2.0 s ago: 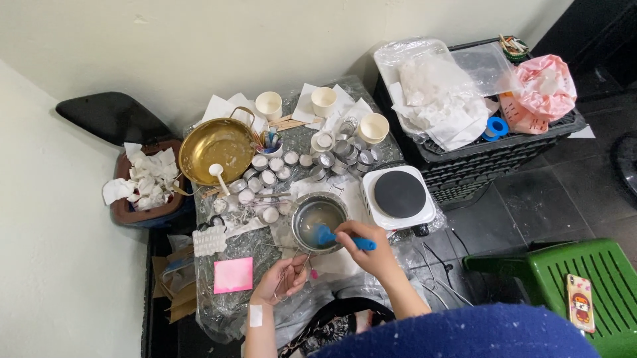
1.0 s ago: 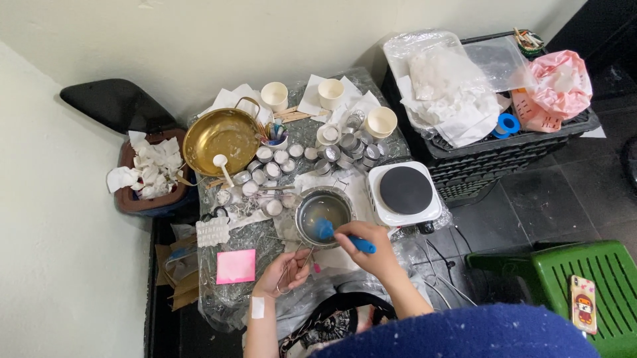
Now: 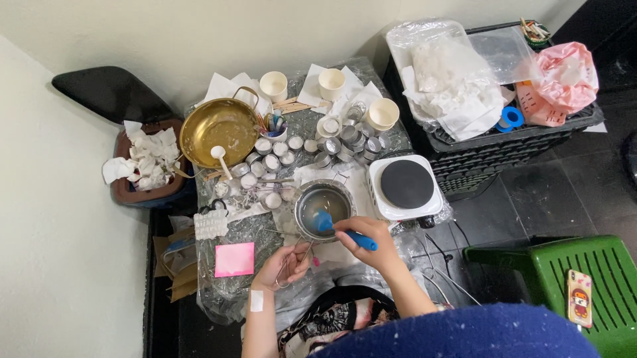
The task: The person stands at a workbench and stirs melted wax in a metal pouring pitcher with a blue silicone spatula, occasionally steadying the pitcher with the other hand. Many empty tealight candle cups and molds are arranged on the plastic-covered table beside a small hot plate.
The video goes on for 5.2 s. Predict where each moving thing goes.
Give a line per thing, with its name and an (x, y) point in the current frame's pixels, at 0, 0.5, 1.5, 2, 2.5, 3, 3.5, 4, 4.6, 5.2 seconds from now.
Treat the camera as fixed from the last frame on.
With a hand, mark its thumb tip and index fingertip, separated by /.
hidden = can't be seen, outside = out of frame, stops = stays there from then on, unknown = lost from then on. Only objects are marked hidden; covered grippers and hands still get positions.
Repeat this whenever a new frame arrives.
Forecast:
blue silicone spatula: (345, 233) (352, 228) (351, 227) (345, 225) (349, 227) (351, 218) (347, 215) (344, 215) (351, 215) (354, 217)
left hand: (293, 245)/(316, 244) (293, 245)/(318, 244) (296, 240)/(285, 225) (294, 232)/(288, 214) (313, 241)/(305, 235) (322, 240)/(313, 246) stops
right hand: (340, 231)/(339, 225) (347, 224)/(346, 220) (345, 221)/(342, 217) (341, 223)/(342, 218) (341, 223)/(341, 206) (344, 212)/(342, 209) (341, 213)/(342, 209) (339, 215)/(340, 207) (348, 207)/(347, 201) (348, 204)/(347, 199)

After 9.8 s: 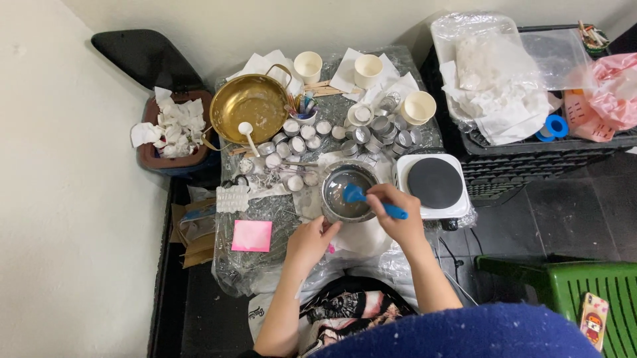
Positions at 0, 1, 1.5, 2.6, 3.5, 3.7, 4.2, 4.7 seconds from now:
blue silicone spatula: (374, 203) (380, 211) (380, 206) (375, 203) (380, 210) (373, 203) (385, 193) (366, 204)
right hand: (375, 195)/(375, 193) (379, 196)/(379, 198) (378, 197)/(379, 195) (371, 199)/(374, 195) (375, 197)/(377, 196) (370, 198)/(374, 196) (382, 196)/(391, 185) (360, 208)/(366, 200)

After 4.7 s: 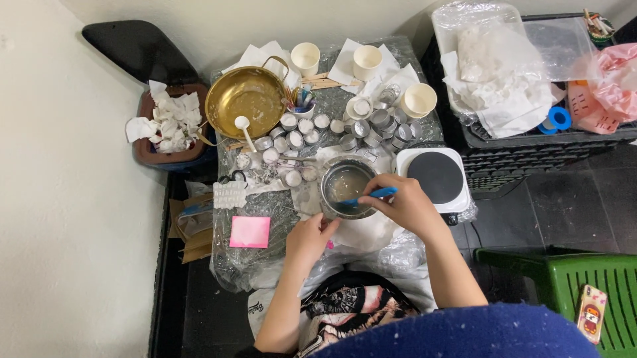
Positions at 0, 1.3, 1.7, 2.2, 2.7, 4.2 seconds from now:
blue silicone spatula: (367, 197) (377, 172) (369, 192) (369, 195) (371, 194) (379, 183)
right hand: (361, 201)/(368, 192) (368, 163)/(374, 160) (362, 194)/(366, 186) (365, 197)/(367, 191) (366, 196)/(370, 191) (368, 186)/(375, 183)

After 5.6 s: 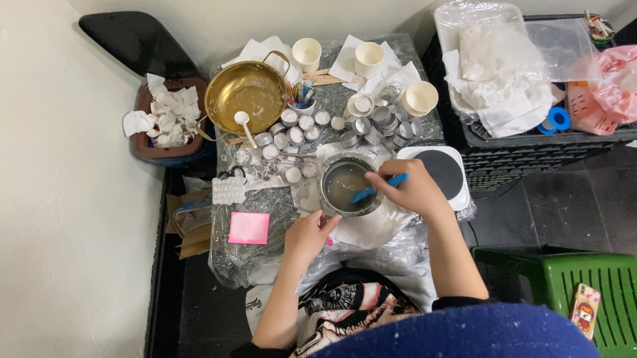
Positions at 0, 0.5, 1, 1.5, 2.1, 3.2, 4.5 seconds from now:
blue silicone spatula: (379, 188) (373, 180) (375, 189) (373, 178) (373, 176) (379, 180) (380, 168)
right hand: (367, 176)/(378, 182) (363, 178)/(372, 179) (365, 177)/(376, 184) (363, 175)/(371, 177) (362, 172)/(370, 175) (367, 168)/(375, 177) (371, 170)/(379, 166)

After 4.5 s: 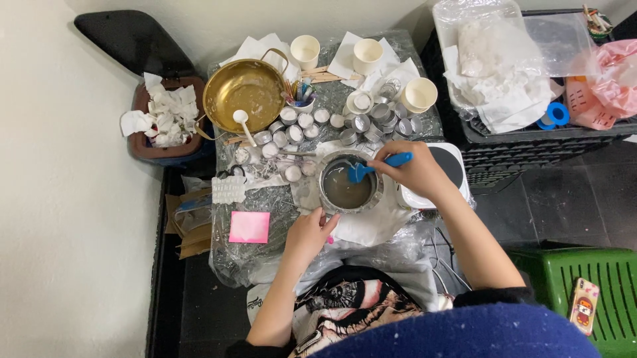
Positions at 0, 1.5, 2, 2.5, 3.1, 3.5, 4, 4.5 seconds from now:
blue silicone spatula: (379, 165) (338, 172) (352, 165) (366, 169) (376, 173) (368, 188) (347, 190) (354, 170)
left hand: (339, 217)/(323, 224) (326, 212)/(310, 217) (329, 213)/(310, 218) (331, 216)/(313, 219) (332, 216)/(314, 222) (334, 218)/(315, 223) (338, 218)/(323, 223) (341, 220)/(326, 228)
right hand: (370, 167)/(378, 164) (337, 177)/(332, 174) (351, 169)/(346, 162) (366, 177)/(364, 170) (368, 169)/(376, 167) (359, 180)/(367, 180) (335, 179)/(347, 188) (342, 156)/(353, 165)

